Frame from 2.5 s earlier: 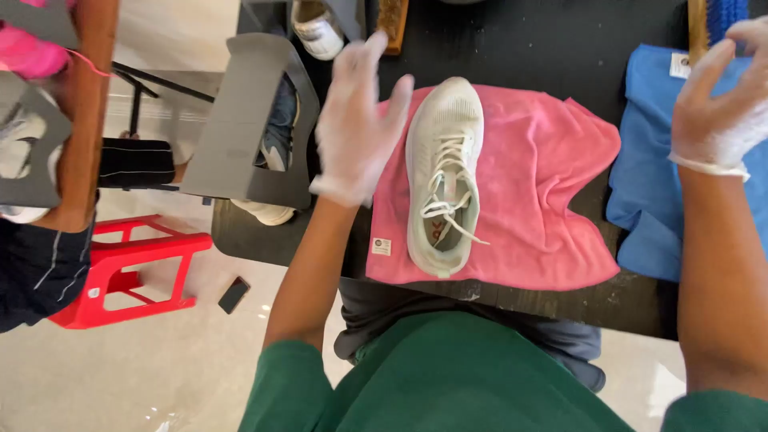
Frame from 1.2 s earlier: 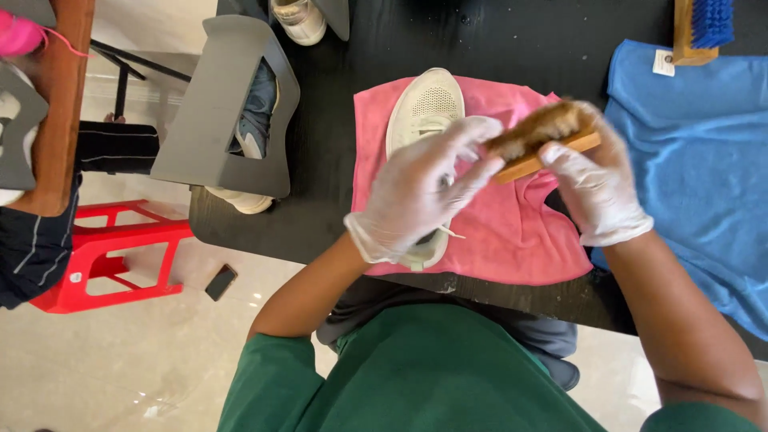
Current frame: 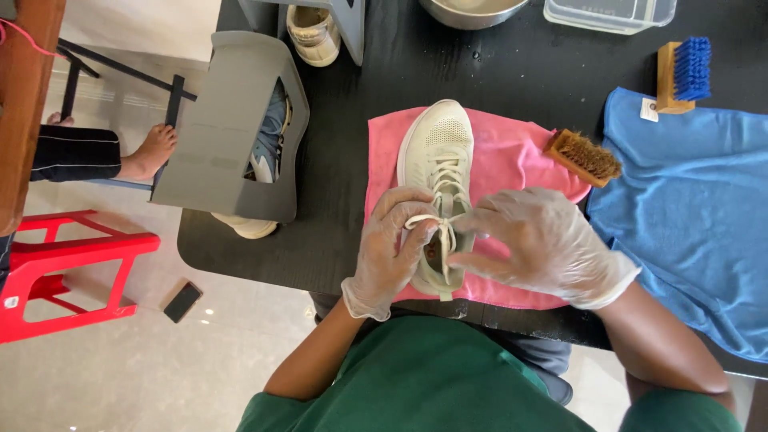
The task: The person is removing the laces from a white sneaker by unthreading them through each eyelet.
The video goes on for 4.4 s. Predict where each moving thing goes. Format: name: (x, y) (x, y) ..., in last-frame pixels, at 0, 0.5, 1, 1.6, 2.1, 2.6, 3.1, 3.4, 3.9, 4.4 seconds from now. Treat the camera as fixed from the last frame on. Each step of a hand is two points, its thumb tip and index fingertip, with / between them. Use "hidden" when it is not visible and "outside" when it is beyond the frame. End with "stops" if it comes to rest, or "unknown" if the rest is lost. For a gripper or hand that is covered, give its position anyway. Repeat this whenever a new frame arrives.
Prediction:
white shoelace: (443, 218) (448, 222) (462, 210) (466, 206) (448, 205) (455, 184) (449, 181) (447, 190) (446, 195) (437, 191)
left hand: (429, 222)/(436, 215) (434, 219)/(436, 215) (449, 220)/(441, 215) (448, 210)/(447, 201) (437, 221)/(428, 215) (305, 215)/(317, 228) (433, 205)/(426, 187) (456, 218)/(435, 221) (447, 216)/(436, 214) (421, 189)/(432, 207)
right hand: (448, 261)/(460, 226) (484, 228)/(481, 237) (555, 188)/(569, 227) (728, 229)/(667, 289) (461, 213)/(464, 205) (567, 217)/(568, 256) (497, 212)/(501, 196) (456, 228)/(456, 204) (459, 223)/(454, 205) (462, 220)/(456, 209)

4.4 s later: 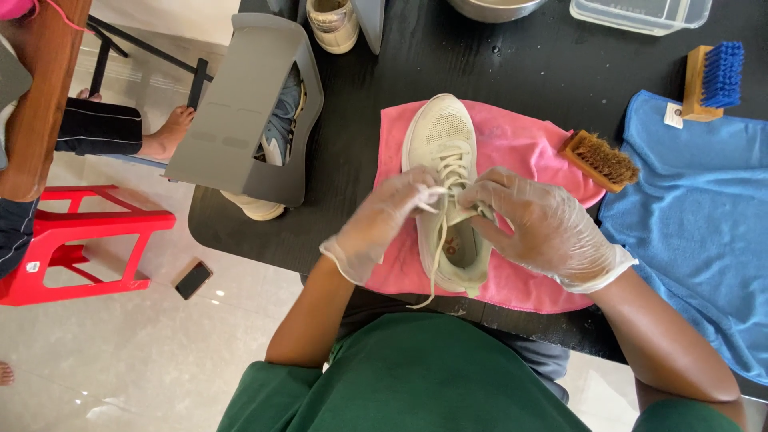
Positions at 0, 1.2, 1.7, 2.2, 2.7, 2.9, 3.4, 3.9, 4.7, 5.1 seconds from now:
white sneaker: (445, 190) (438, 196) (440, 192) (442, 194) (443, 194) (442, 195) (462, 191) (470, 181) (485, 173) (456, 172)
white shoelace: (446, 186) (412, 191) (442, 178) (451, 185) (450, 183) (451, 183) (460, 193) (476, 184) (505, 183) (484, 178)
left hand: (431, 183)/(440, 202) (203, 179)/(234, 192) (461, 227)/(438, 195) (440, 225)/(439, 189) (438, 223)/(441, 188) (442, 225)/(446, 187) (443, 209)/(431, 198) (426, 208)/(427, 189) (436, 215)/(431, 195) (413, 203)/(412, 185)
right hand: (469, 217)/(465, 206) (481, 219)/(476, 206) (467, 202)/(463, 186) (491, 200)/(486, 191) (492, 218)/(484, 214) (473, 204)/(472, 200) (475, 213)/(484, 228) (538, 189)/(540, 216) (659, 162)/(620, 201) (717, 183)/(686, 193)

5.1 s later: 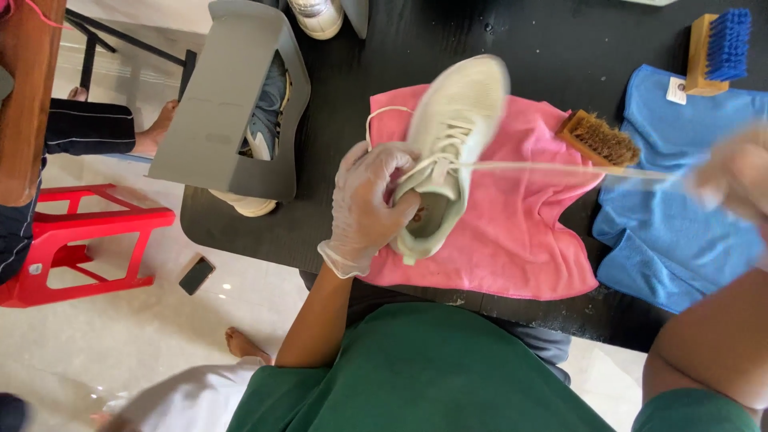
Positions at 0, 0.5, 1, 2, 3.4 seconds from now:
white shoelace: (480, 164) (454, 163) (450, 163) (445, 154) hidden
left hand: (407, 193)/(404, 175) (440, 168)/(420, 155) (449, 194)/(423, 166) (422, 166)/(405, 177) (437, 171)/(445, 157)
right hand: (722, 161)/(689, 171) (498, 177)/(480, 160) (481, 175)/(463, 177) (474, 167)/(474, 159) unknown

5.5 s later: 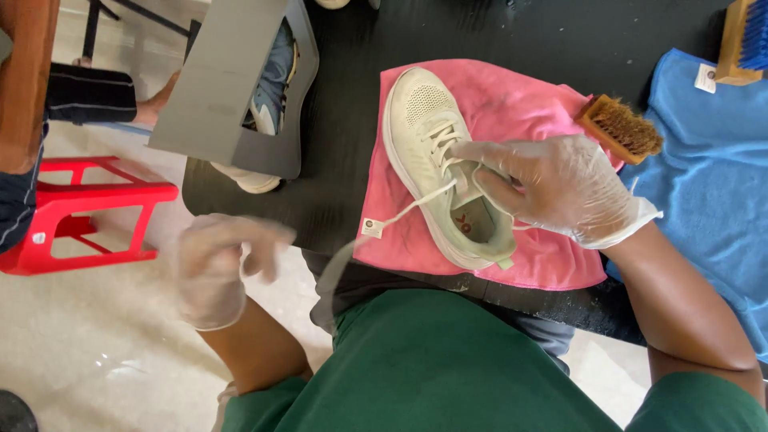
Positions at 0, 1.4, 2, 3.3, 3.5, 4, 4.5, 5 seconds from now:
white sneaker: (442, 168) (467, 171) (460, 162) (483, 144) (472, 143) (484, 147) (428, 164) (432, 169)
white shoelace: (434, 190) (471, 178) (468, 161) (516, 143) (506, 145) (497, 146) (450, 133) (437, 146)
left hand: (229, 249)/(267, 248) (446, 199)/(442, 206) (447, 186)/(442, 199) (419, 190)/(437, 169) (435, 183)/(441, 188) (448, 182)/(451, 191) (410, 182)/(407, 184) (437, 177)/(418, 173)
right hand: (480, 169)/(460, 151) (500, 164)/(491, 173) (475, 166)/(473, 161) (674, 127)/(684, 140) (594, 99)/(586, 85) (525, 157)/(520, 161) (690, 113)/(687, 77) (459, 187)/(488, 202)

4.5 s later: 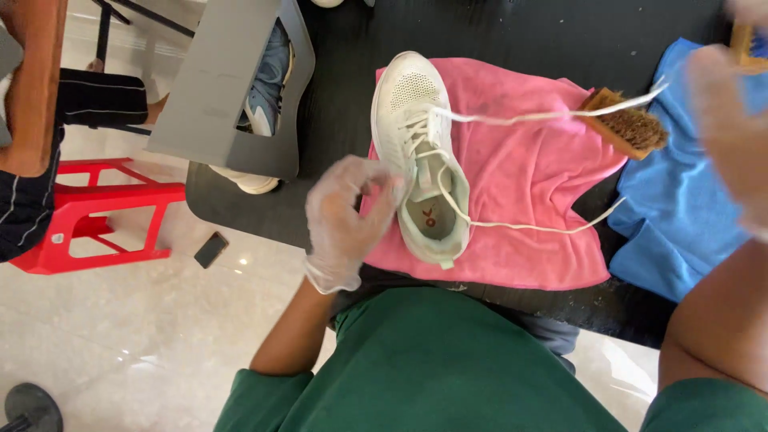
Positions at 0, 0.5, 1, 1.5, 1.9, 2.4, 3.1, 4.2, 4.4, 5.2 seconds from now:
white sneaker: (420, 158) (425, 163) (431, 169) (429, 144) (437, 154) (441, 165) (447, 170) (429, 160) (421, 168) (419, 164)
white shoelace: (442, 126) (429, 140) (431, 142) (432, 134) (426, 126) (458, 112) (470, 111) (420, 170) (389, 167) (443, 144)
left hand: (402, 177)/(400, 179) (431, 171)/(412, 168) (419, 149)/(409, 160) (411, 177)/(376, 185) (332, 85)/(341, 102) (441, 162)/(435, 164) (462, 165)/(469, 158) (184, 307)/(182, 294) (401, 232)/(360, 192) (432, 203)/(435, 179)
right hand: (697, 100)/(694, 62) (455, 181)/(484, 197) (453, 185)/(479, 191) (455, 171)/(497, 189) (463, 177)/(504, 193) (466, 182)/(505, 201) (480, 180)/(510, 192) (461, 160)/(447, 143) (456, 157)/(426, 146) (464, 164)/(463, 150)

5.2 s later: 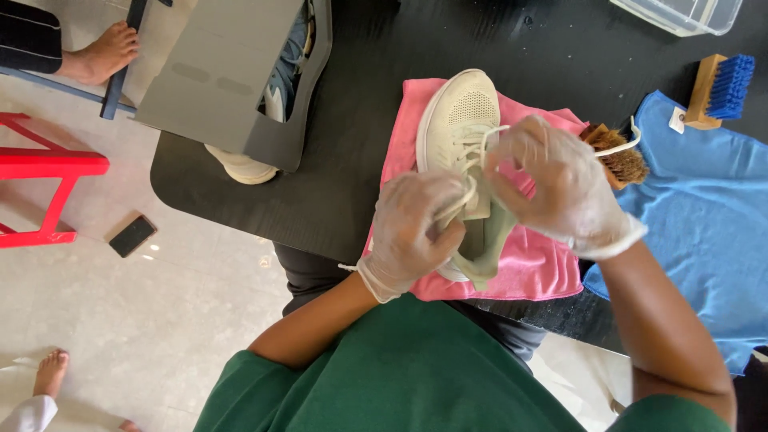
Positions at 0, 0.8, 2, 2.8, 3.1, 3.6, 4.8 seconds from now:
white sneaker: (466, 175) (457, 169) (465, 175) (469, 184) (464, 189) (463, 192) (467, 195)
white shoelace: (475, 156) (463, 154) (481, 178) (478, 167) (481, 165) (486, 163) (476, 175)
left hand: (454, 213)/(467, 190) (439, 179)/(429, 168) (469, 171)/(455, 161) (468, 154)/(457, 168) (464, 181)/(450, 187) (459, 184)/(459, 170) (386, 199)/(373, 220)
right hand: (486, 177)/(488, 164) (462, 169)/(462, 164) (674, 232)/(629, 208) (482, 194)/(499, 186) (475, 215)/(506, 205) (492, 216)/(508, 199) (495, 209)/(520, 187)

